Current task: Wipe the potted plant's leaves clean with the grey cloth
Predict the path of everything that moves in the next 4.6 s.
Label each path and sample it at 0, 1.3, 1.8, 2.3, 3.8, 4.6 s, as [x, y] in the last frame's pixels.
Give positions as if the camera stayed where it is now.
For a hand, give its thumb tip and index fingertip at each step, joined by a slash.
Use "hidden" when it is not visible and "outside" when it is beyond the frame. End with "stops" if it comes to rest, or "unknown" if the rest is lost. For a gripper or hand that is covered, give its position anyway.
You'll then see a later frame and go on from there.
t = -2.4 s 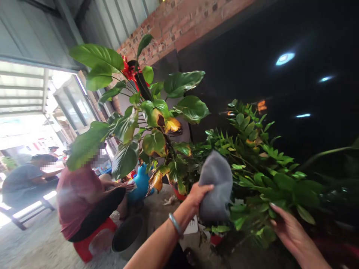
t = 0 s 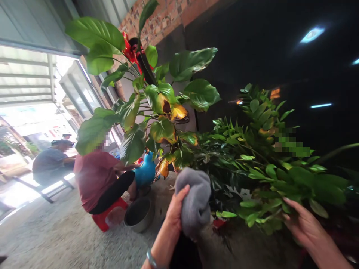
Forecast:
grey cloth: [194, 202] [222, 171] [220, 173] [215, 176] [222, 213] [221, 177]
left hand: [190, 187]/[193, 187] [218, 173]/[217, 173] [217, 174]/[215, 173] [212, 178]/[212, 175] [220, 202]/[216, 198] [220, 181]/[218, 178]

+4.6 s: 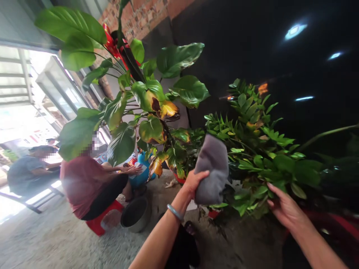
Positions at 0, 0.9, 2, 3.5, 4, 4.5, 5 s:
grey cloth: [212, 170] [208, 183] [218, 193] [198, 209] [210, 207] [210, 189] [212, 185]
left hand: [211, 175]/[209, 172] [207, 178]/[208, 173] [219, 185]/[219, 183] [191, 190]/[196, 191] [206, 193]/[208, 195] [213, 184]/[212, 184] [215, 179]/[214, 179]

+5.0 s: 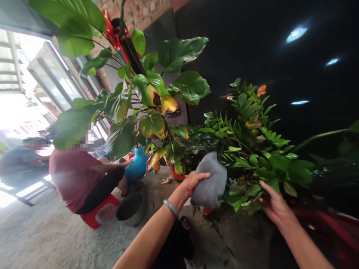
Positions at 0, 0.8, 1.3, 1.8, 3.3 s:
grey cloth: [210, 182] [199, 171] [193, 192] [218, 210] [207, 214]
left hand: [213, 176]/[211, 176] [192, 169]/[192, 166] [191, 179]/[191, 177] [215, 201]/[216, 196] [210, 206]/[210, 202]
right hand: [256, 183]/[261, 181] [256, 184]/[261, 181] [255, 185]/[259, 181] [254, 184]/[258, 182] [249, 186]/[254, 188]

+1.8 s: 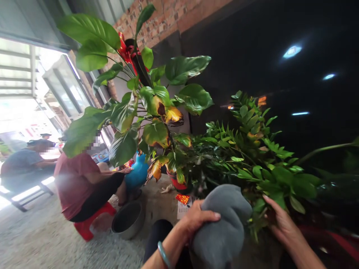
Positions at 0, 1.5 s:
grey cloth: [222, 224] [210, 228]
left hand: [218, 214]/[219, 209] [213, 219]/[213, 216]
right hand: [259, 197]/[262, 195] [253, 199]/[258, 201]

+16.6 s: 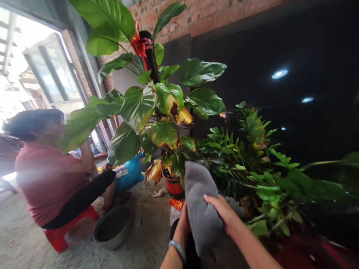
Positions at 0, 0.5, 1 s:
grey cloth: [202, 205] [201, 195] [203, 206]
right hand: [204, 197]/[204, 198] [204, 189]/[204, 192] [208, 197]/[206, 197]

